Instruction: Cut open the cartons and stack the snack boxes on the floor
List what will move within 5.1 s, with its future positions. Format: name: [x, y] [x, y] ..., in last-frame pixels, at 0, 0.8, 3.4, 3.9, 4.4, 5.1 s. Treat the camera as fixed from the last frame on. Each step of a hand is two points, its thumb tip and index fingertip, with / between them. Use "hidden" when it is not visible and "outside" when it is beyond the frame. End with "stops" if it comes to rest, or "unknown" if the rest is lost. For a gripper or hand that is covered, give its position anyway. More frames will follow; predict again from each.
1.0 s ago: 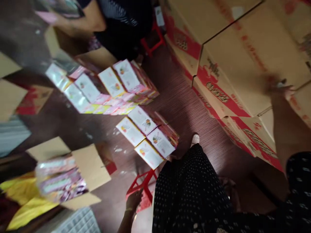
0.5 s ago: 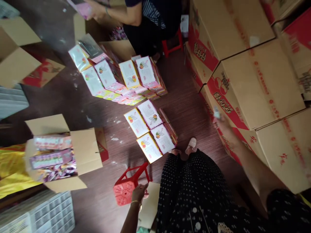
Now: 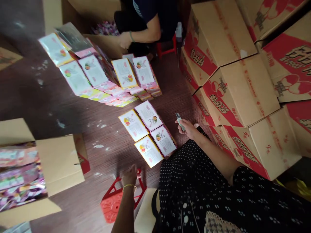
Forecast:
small utility knife: [180, 122] [152, 107] hidden hidden [181, 127] [179, 146]
left hand: [137, 169]/[139, 169] [148, 109]/[145, 106] unknown
right hand: [177, 119]/[175, 123] [153, 106]/[154, 110] [164, 122]/[164, 123] [167, 123]/[167, 124] [181, 127]/[183, 129] [177, 142]/[178, 145]

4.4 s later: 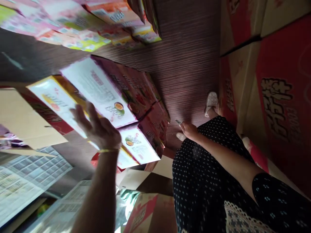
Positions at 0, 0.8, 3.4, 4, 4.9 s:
small utility knife: [179, 123] [167, 153] [177, 126] [86, 173] [39, 103]
left hand: [110, 119]/[93, 104] [134, 135]/[119, 126] unknown
right hand: [180, 125]/[181, 127] [166, 149]/[166, 150] [176, 129]/[175, 131] [60, 178]/[92, 166] [48, 101]/[28, 83]

